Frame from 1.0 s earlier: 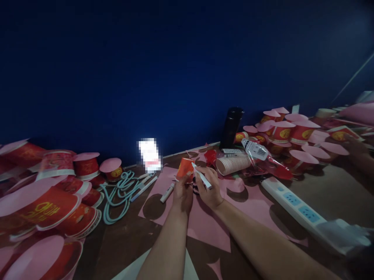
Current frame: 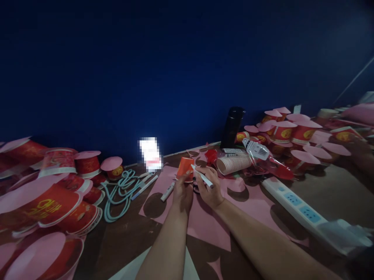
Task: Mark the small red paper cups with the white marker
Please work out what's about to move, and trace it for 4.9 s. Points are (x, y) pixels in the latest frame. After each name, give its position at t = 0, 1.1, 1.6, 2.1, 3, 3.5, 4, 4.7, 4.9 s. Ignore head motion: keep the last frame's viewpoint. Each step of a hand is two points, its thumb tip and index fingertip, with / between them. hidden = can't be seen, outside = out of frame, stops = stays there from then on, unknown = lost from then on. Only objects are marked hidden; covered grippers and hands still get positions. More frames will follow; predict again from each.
small red paper cup: (186, 167) (187, 169) (188, 169) (188, 169) (188, 170) (191, 171) (195, 168) (190, 168) (189, 168)
white marker: (203, 177) (204, 177) (205, 176) (205, 176) (205, 175) (208, 168) (209, 168) (206, 177) (205, 177)
left hand: (191, 172)/(188, 163) (189, 171)/(187, 165) (189, 171)/(188, 163) (188, 171)/(187, 164) (187, 172)/(186, 164) (186, 170)/(186, 164) (198, 173)/(199, 170) (194, 172)/(194, 169) (194, 172)/(194, 171)
right hand: (198, 176)/(195, 170) (198, 175)/(196, 168) (200, 174)/(197, 167) (199, 174)/(196, 169) (199, 174)/(197, 167) (202, 166)/(202, 160) (201, 166)/(204, 159) (200, 174)/(195, 167) (199, 174)/(194, 168)

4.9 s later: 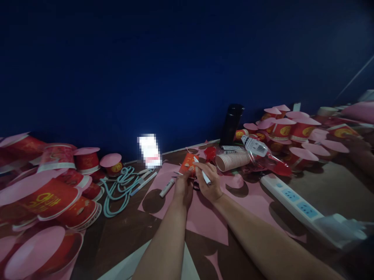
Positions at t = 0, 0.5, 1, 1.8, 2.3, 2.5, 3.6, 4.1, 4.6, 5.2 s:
left hand: (193, 169)/(193, 167) (192, 168)/(191, 164) (192, 168)/(191, 164) (190, 167)/(188, 161) stops

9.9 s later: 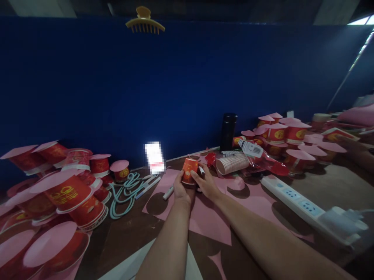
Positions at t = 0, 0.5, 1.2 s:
small red paper cup: (190, 170) (197, 164) (194, 167)
white marker: (201, 170) (208, 167) (206, 168)
left hand: (185, 170)/(189, 165) (204, 175)/(203, 173) (197, 171)/(199, 167)
right hand: (193, 171)/(196, 162) (202, 165)/(204, 158) (199, 166)/(201, 159)

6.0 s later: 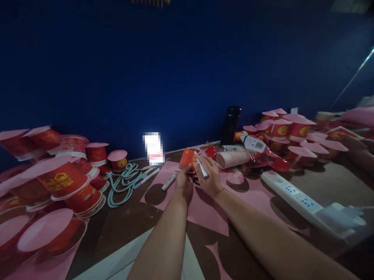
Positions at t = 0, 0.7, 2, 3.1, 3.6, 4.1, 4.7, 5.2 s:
white marker: (202, 168) (202, 168) (202, 170) (199, 171) (206, 160) (205, 162) (201, 171) (201, 171)
left hand: (192, 164)/(190, 159) (190, 163)/(188, 156) (183, 163)/(184, 158) (181, 162)/(184, 157) (185, 161)/(189, 158) (195, 162)/(192, 157) (190, 163)/(191, 162) (192, 163)/(193, 163)
right hand: (197, 165)/(194, 155) (196, 165)/(194, 156) (196, 166)/(194, 158) (194, 169)/(190, 160) (199, 158)/(203, 150) (200, 160)/(200, 152) (194, 168)/(189, 163) (193, 168)/(189, 163)

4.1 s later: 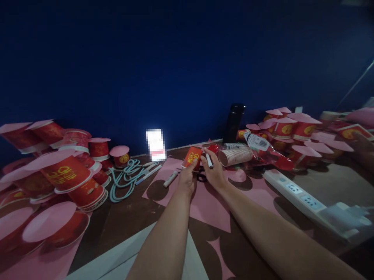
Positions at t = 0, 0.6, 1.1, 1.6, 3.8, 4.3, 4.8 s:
white marker: (208, 159) (204, 168) (203, 167) (202, 168) (199, 170) stops
left hand: (197, 159)/(194, 153) (192, 160)/(193, 159) stops
right hand: (203, 157)/(203, 149) (197, 164)/(192, 159) (196, 165)/(192, 160) (196, 165)/(191, 160) (194, 169)/(188, 162) stops

